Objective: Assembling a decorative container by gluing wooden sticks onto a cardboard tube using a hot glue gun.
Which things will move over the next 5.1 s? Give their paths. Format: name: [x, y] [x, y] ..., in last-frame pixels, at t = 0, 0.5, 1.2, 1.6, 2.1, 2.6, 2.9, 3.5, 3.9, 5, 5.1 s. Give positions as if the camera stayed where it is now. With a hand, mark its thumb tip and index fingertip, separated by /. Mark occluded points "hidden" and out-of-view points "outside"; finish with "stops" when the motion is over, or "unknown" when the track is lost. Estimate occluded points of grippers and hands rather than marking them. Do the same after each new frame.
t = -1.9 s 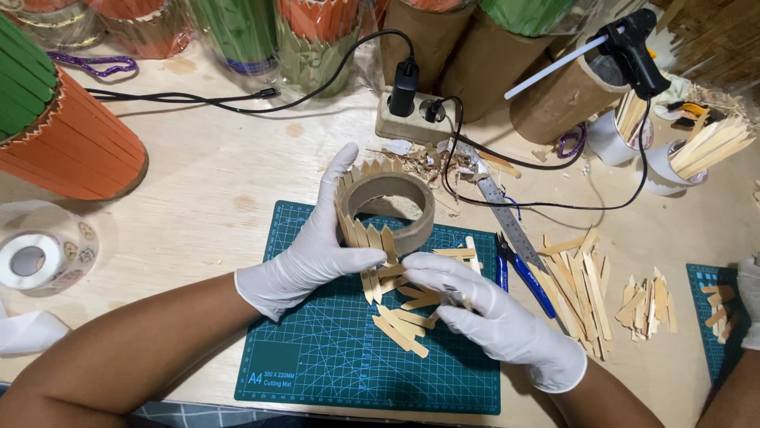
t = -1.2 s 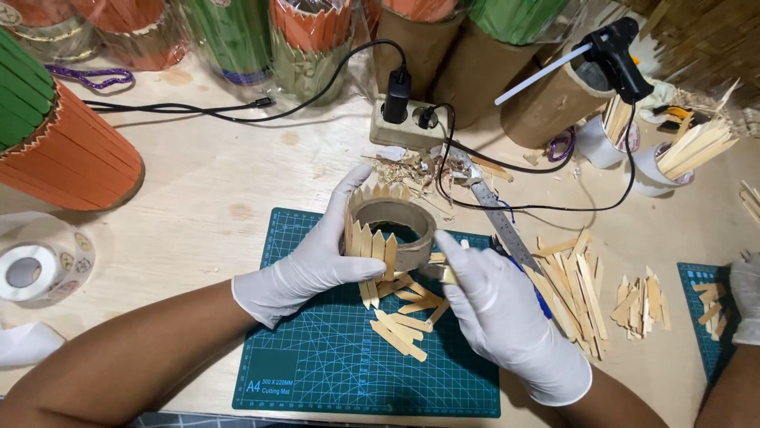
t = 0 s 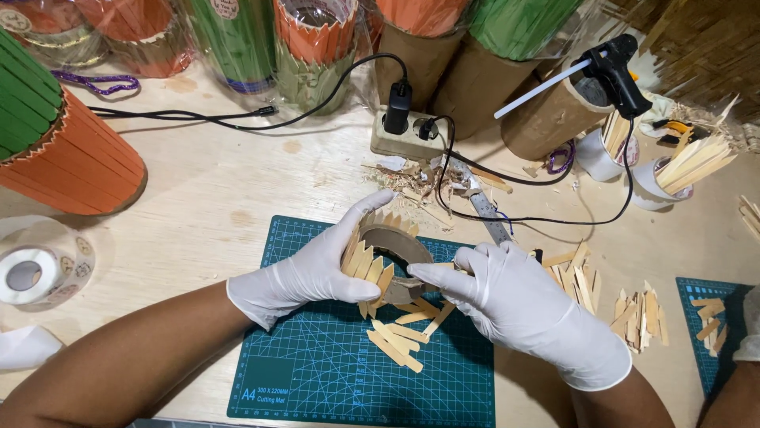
short cardboard tube with pointed wooden sticks: [387, 259] [388, 263] [445, 216] [489, 233] [461, 216] [450, 211] [450, 209] [461, 202] [461, 198] [471, 206] [474, 186]
utility knife: [423, 283] [421, 290] [500, 241] [532, 267] [484, 250] [480, 250] [483, 251] [497, 247] [492, 239] [543, 207] [566, 209]
left hand: [378, 291]/[391, 195] [377, 294]/[396, 198] [448, 241]/[468, 142] [480, 263]/[506, 136] [460, 259]/[488, 121] [451, 260]/[488, 125] [450, 255]/[484, 115] [463, 257]/[487, 97] [465, 248]/[486, 95] [473, 256]/[494, 108] [474, 231]/[483, 79]
right hand: [450, 290]/[413, 269] [445, 289]/[419, 276] [522, 266]/[487, 221] [554, 287]/[513, 234] [517, 268]/[478, 227] [502, 264]/[473, 225] [505, 258]/[481, 224] [509, 256]/[491, 226] [504, 252]/[487, 221] [560, 229]/[537, 189] [574, 230]/[551, 178]

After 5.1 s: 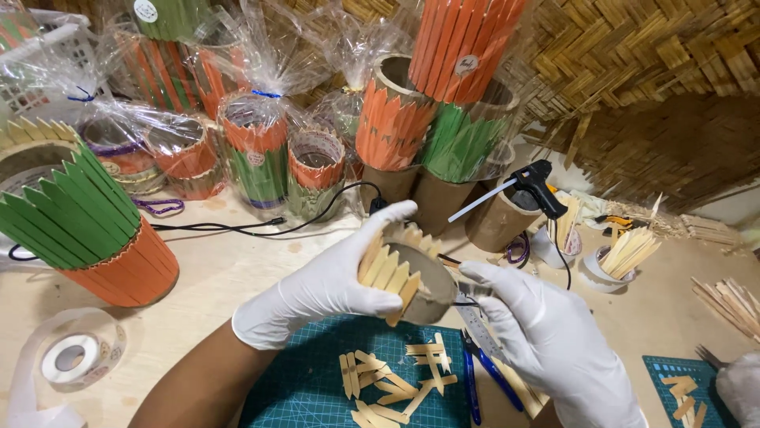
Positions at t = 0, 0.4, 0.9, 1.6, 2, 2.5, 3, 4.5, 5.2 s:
short cardboard tube with pointed wooden sticks: [407, 276] [397, 254] [397, 247] [393, 233] [389, 235] [387, 234] [390, 241] [378, 240] [387, 227]
utility knife: [477, 290] [445, 291] [439, 284] [455, 276] [445, 279] [442, 286] [443, 288] [440, 278] [437, 280]
left hand: [400, 304]/[414, 208] [398, 285]/[385, 178] [402, 284]/[378, 176] [395, 275]/[364, 164] [398, 281]/[359, 159] [394, 296]/[359, 163] [396, 296]/[367, 170] [388, 282]/[332, 240] [409, 280]/[338, 156]
right hand: [483, 305]/[466, 269] [450, 301]/[447, 247] [441, 291]/[443, 237] [457, 292]/[461, 246] [455, 294]/[442, 256] [456, 300]/[436, 268] [459, 300]/[436, 273] [453, 290]/[433, 277] [454, 286]/[442, 271]

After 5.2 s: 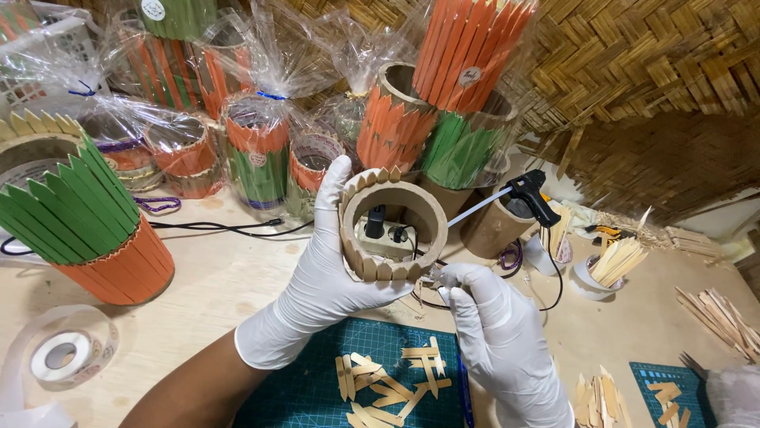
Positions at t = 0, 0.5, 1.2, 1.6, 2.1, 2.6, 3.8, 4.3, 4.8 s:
short cardboard tube with pointed wooden sticks: [393, 229] [392, 232] [391, 234] [390, 238] [391, 242] [391, 235] [403, 258] [405, 265] [405, 267]
utility knife: [439, 283] [441, 284] [441, 285] [448, 288] [439, 289] [441, 276] [438, 299] stops
left hand: [414, 282]/[347, 158] [419, 288]/[342, 175] [386, 248]/[352, 177] [397, 275]/[339, 183] [406, 312]/[341, 193] [412, 289]/[342, 182] [406, 285]/[386, 193] [410, 292]/[389, 197] [409, 291]/[390, 199]
right hand: [456, 290]/[444, 275] [449, 296]/[440, 270] [450, 296]/[439, 272] [466, 294]/[450, 278] [448, 298]/[437, 279] [454, 287]/[446, 275] [436, 313]/[439, 254] [441, 314]/[439, 263] [443, 301]/[437, 264]

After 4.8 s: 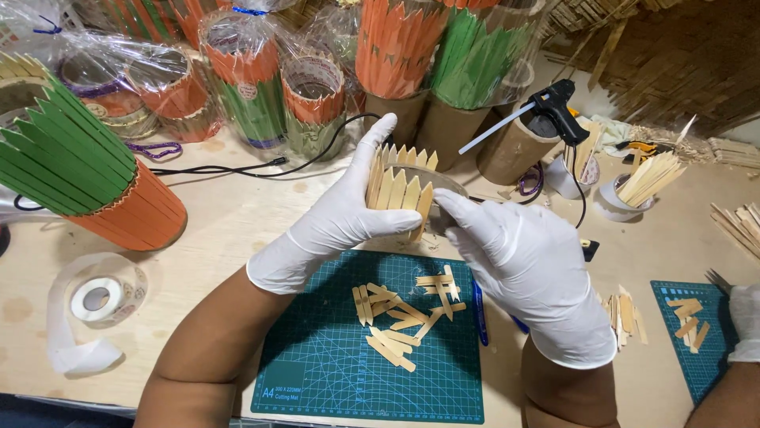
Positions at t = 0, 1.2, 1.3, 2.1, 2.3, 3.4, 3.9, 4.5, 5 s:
short cardboard tube with pointed wooden sticks: [412, 193] [411, 191] [413, 192] [413, 194] [414, 195] [390, 148] [386, 153] [379, 152] [415, 181]
utility knife: [451, 227] [444, 223] [445, 225] [446, 225] [446, 228] [453, 202] [435, 215] [428, 217] [503, 244]
left hand: [417, 217]/[394, 118] [416, 217]/[388, 114] [416, 218]/[389, 115] [418, 219]/[391, 118] [418, 220]/[392, 118] [408, 193]/[324, 85] [421, 206]/[317, 95] [415, 202]/[301, 105] [411, 208]/[378, 107]
right hand: [455, 227]/[447, 187] [465, 214]/[470, 209] [464, 214]/[471, 210] [462, 214]/[470, 210] [464, 214]/[471, 213] [461, 217]/[450, 206] [445, 232]/[439, 205] [441, 237]/[433, 210] [489, 234]/[472, 218]

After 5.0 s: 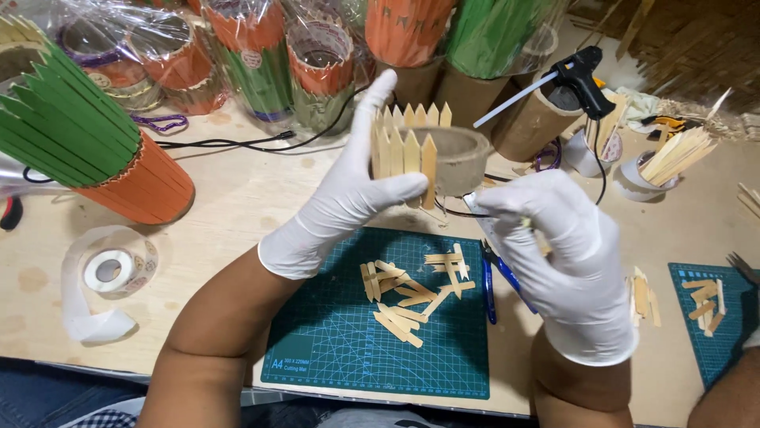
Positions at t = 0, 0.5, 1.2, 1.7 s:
utility knife: [520, 221] [525, 233] [463, 230] [557, 242]
left hand: [423, 183]/[390, 74] [433, 196]/[403, 88] [440, 196]/[386, 80] [426, 183]/[378, 67]
right hand: [505, 211]/[488, 194] [469, 221]/[476, 197] [462, 187]/[467, 189] [513, 198]/[509, 222]

